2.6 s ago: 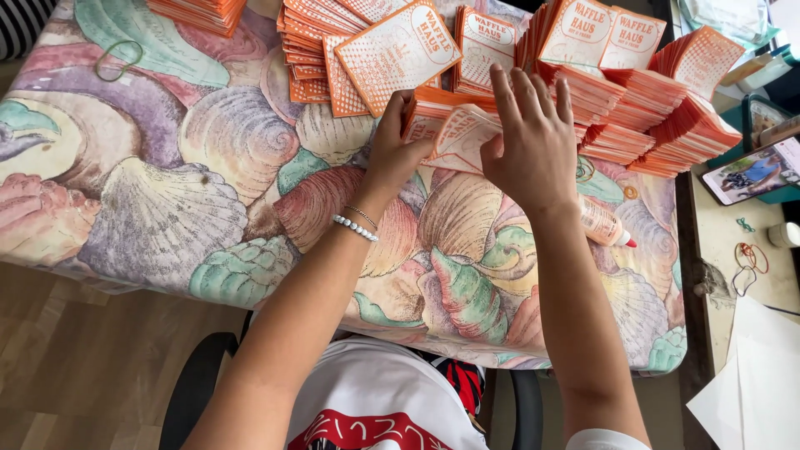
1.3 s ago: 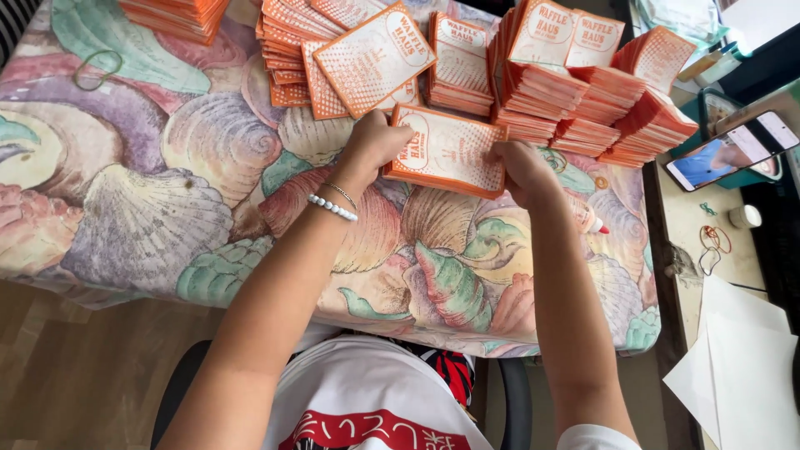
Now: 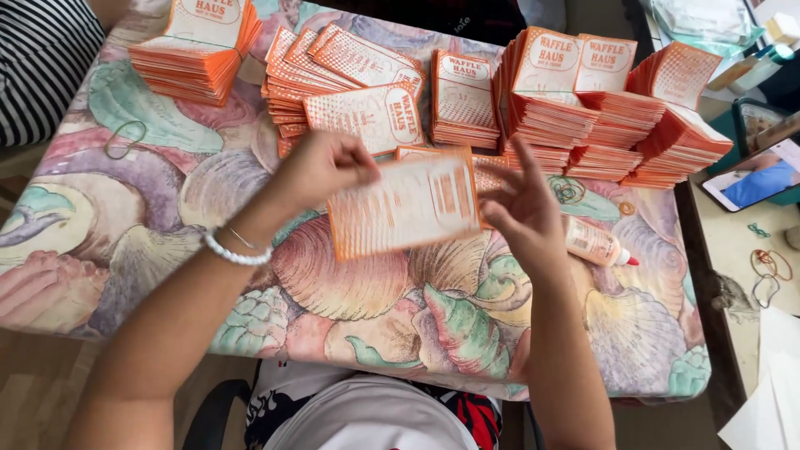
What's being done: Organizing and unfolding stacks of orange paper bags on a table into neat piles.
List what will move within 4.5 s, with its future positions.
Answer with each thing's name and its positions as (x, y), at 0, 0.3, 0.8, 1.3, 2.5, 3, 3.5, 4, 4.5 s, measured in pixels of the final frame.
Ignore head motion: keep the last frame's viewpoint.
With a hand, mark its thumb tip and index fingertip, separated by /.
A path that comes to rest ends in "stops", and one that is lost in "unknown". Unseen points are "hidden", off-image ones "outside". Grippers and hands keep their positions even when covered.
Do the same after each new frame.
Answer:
orange paper bag: (402, 202) (430, 275) stops
orange paper bag: (365, 119) (367, 127) (365, 96) (424, 198) (403, 104) (428, 150) (418, 140) (433, 194) (371, 276)
left hand: (380, 177)/(373, 176) (340, 127)/(332, 96) (308, 79)/(302, 85) (371, 167)/(368, 160) (346, 123)/(343, 126) (366, 167)/(376, 165) (347, 138)/(352, 142) (370, 174)/(378, 172) (315, 243)/(327, 240)
right hand: (483, 209)/(515, 140) (470, 251)/(467, 202) (482, 203)/(493, 204) (500, 197)/(484, 200) (520, 202)/(555, 184) (461, 244)/(533, 177) (518, 189)/(547, 161) (487, 206)/(501, 186) (483, 304)/(488, 277)

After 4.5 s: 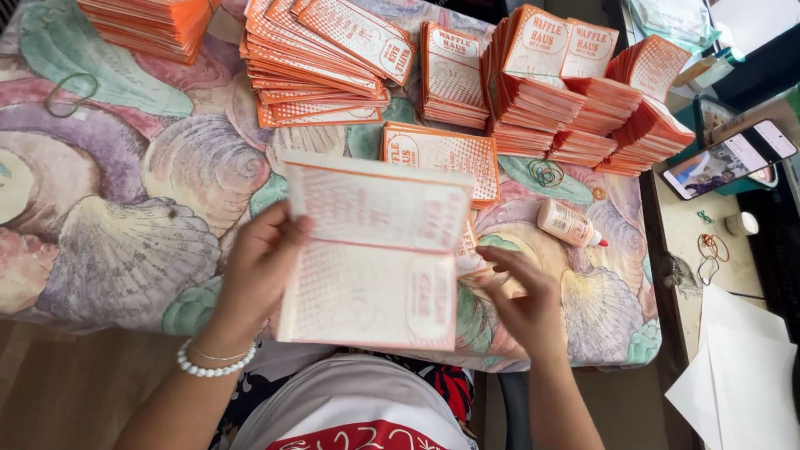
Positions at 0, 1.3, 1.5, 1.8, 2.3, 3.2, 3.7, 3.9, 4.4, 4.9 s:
orange paper bag: (372, 250) (406, 250) (407, 256) (300, 223) (377, 247) (355, 254) (423, 280) stops
orange paper bag: hidden hidden hidden (429, 248) (470, 282) hidden hidden hidden hidden hidden
orange paper bag: hidden hidden hidden hidden hidden (470, 290) (438, 327) (438, 327) hidden hidden
orange paper bag: (359, 35) (359, 35) (359, 35) (359, 35) (359, 35) (359, 35) (359, 35) (359, 35) (356, 33) (354, 62)
left hand: (311, 214)/(322, 212) (342, 226)/(351, 229) (334, 234)/(342, 243) (247, 199)/(256, 206) (311, 213)/(319, 231) (267, 230)/(279, 225) (354, 265)/(377, 268) (336, 258)/(382, 250) (344, 80)/(344, 54) (339, 90)/(340, 72)
right hand: (475, 280)/(479, 253) (464, 246)/(476, 232) (462, 249)/(474, 211) (492, 244)/(494, 238) (488, 265)/(487, 216) (513, 286)/(476, 259) (506, 276)/(485, 266) (466, 369)/(479, 268) (444, 307)/(444, 281) (448, 305)/(449, 281)

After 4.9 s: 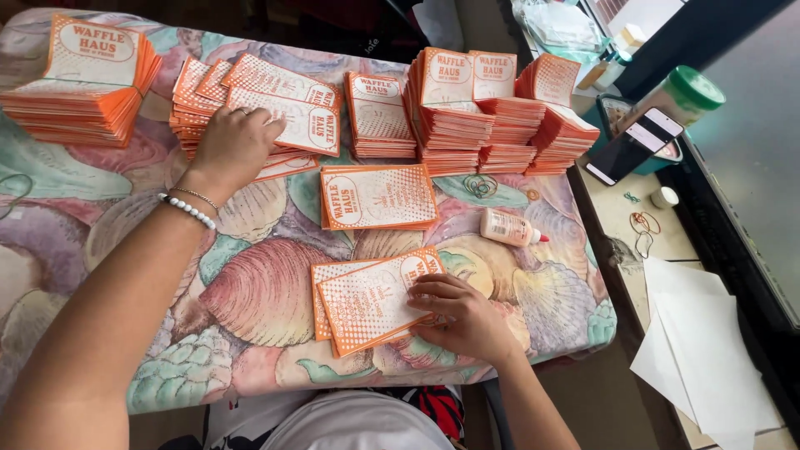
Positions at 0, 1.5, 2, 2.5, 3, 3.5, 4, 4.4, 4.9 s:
orange paper bag: (285, 121) (339, 247) (372, 278) (303, 276) (244, 232) (347, 273) (192, 233) (281, 284) (290, 307)
orange paper bag: hidden hidden hidden hidden hidden hidden (393, 318) (423, 317) (431, 320)
left hand: (277, 147)/(275, 131) (305, 232)/(289, 223) (295, 294)/(313, 242) (275, 255)/(283, 253) (186, 234)/(195, 241) (280, 262)/(285, 258) (127, 248)/(124, 245) (215, 278)/(212, 269) (229, 293)/(223, 281)
right hand: (412, 327)/(408, 304) (391, 245)/(393, 208) (411, 238)/(417, 244) (434, 232)/(430, 231) (468, 298)/(425, 254) (419, 250)/(433, 270) (457, 285)/(420, 288) (460, 281)/(445, 288) (475, 291)/(446, 311)

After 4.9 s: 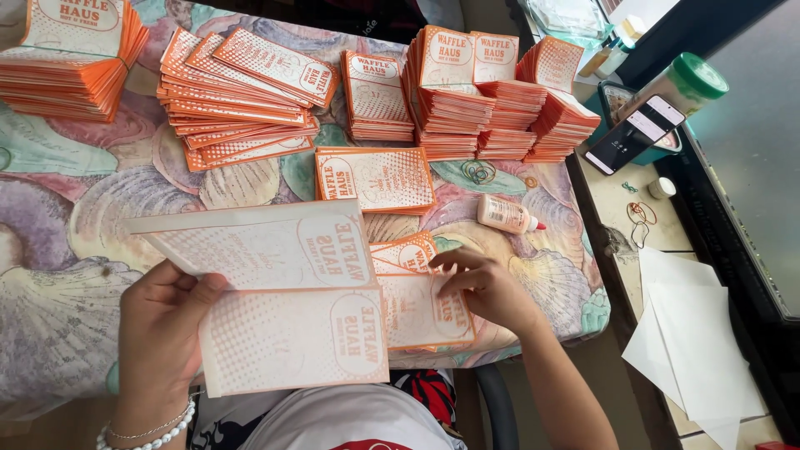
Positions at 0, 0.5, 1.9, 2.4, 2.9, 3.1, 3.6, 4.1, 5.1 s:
orange paper bag: (281, 294) (323, 288) (363, 299) (363, 299) (363, 299) (363, 299) hidden hidden hidden
orange paper bag: (425, 309) (355, 236) (355, 236) (355, 236) hidden hidden hidden hidden hidden
orange paper bag: (275, 66) (275, 66) (292, 99) (343, 202) (365, 196) (346, 202) (294, 154) (305, 190) (379, 283)
orange paper bag: hidden hidden hidden hidden hidden (406, 205) (371, 287) (371, 287) hidden
left hand: (220, 279)/(214, 266) (271, 273)/(262, 270) (270, 91)/(267, 97) (316, 208)/(299, 188) (306, 183)/(307, 187) (293, 179)/(296, 178) (234, 139)/(234, 139) (278, 168)/(276, 171) (300, 147)/(321, 157)
right hand: (470, 281)/(441, 301) (452, 299)/(442, 230) (415, 330)/(394, 269) (393, 195)/(391, 180) (421, 183)/(423, 154) (444, 189)/(442, 183) (459, 262)/(417, 231) (427, 190)/(434, 197) (486, 235)/(468, 231)

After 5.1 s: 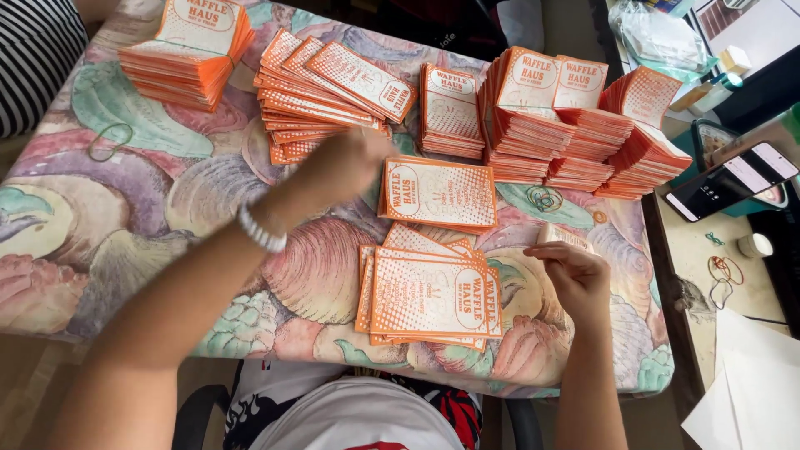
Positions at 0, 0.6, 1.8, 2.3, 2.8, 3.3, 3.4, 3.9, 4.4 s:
orange paper bag: (362, 81) (395, 116) (384, 140) (400, 151) (374, 169) (414, 260) (416, 282) stops
orange paper bag: hidden hidden (486, 212) (431, 269) hidden hidden hidden hidden hidden
left hand: (376, 150)/(393, 162) (376, 109)/(374, 109) (350, 130)/(347, 128) (358, 127)/(357, 126) (367, 145)/(371, 142) (386, 218)/(399, 228) (385, 241)/(413, 254) (339, 162)/(370, 172) (275, 100)/(303, 94)
right hand: (547, 264)/(529, 257) (535, 244)/(527, 233) (532, 213)/(540, 201) (512, 246)/(524, 191) (516, 194)/(521, 200) (551, 261)/(510, 236) (557, 230)/(533, 201) (408, 123)/(401, 117) (406, 121)/(399, 92)

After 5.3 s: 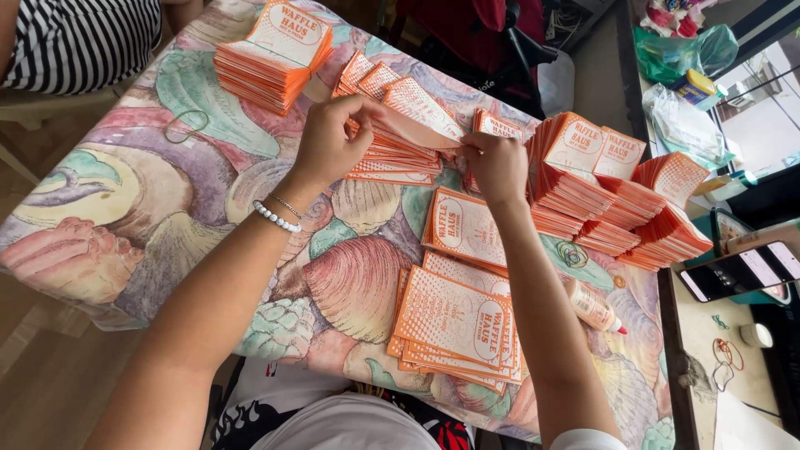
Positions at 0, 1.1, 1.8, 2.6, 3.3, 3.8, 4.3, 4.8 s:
orange paper bag: (412, 129) (482, 237) (423, 154) (420, 207) (463, 303) (460, 320) stops
orange paper bag: hidden hidden (465, 298) (450, 326) hidden hidden hidden hidden
orange paper bag: hidden (438, 116) (438, 116) (438, 116) (438, 116) (429, 117) (477, 194) (483, 256)
left hand: (366, 130)/(388, 118) (448, 204)/(444, 216) (381, 125)/(364, 143) (422, 184)/(431, 189) (402, 269)/(444, 283) (427, 163)/(440, 145) (464, 190)/(465, 176) (480, 255)/(478, 240)
right hand: (464, 147)/(461, 139) (526, 256)/(546, 233) (526, 283)/(516, 282) (534, 268)/(544, 269) (557, 296)/(537, 300) (556, 278)/(540, 265) (544, 241)/(553, 220) (493, 260)/(495, 243)

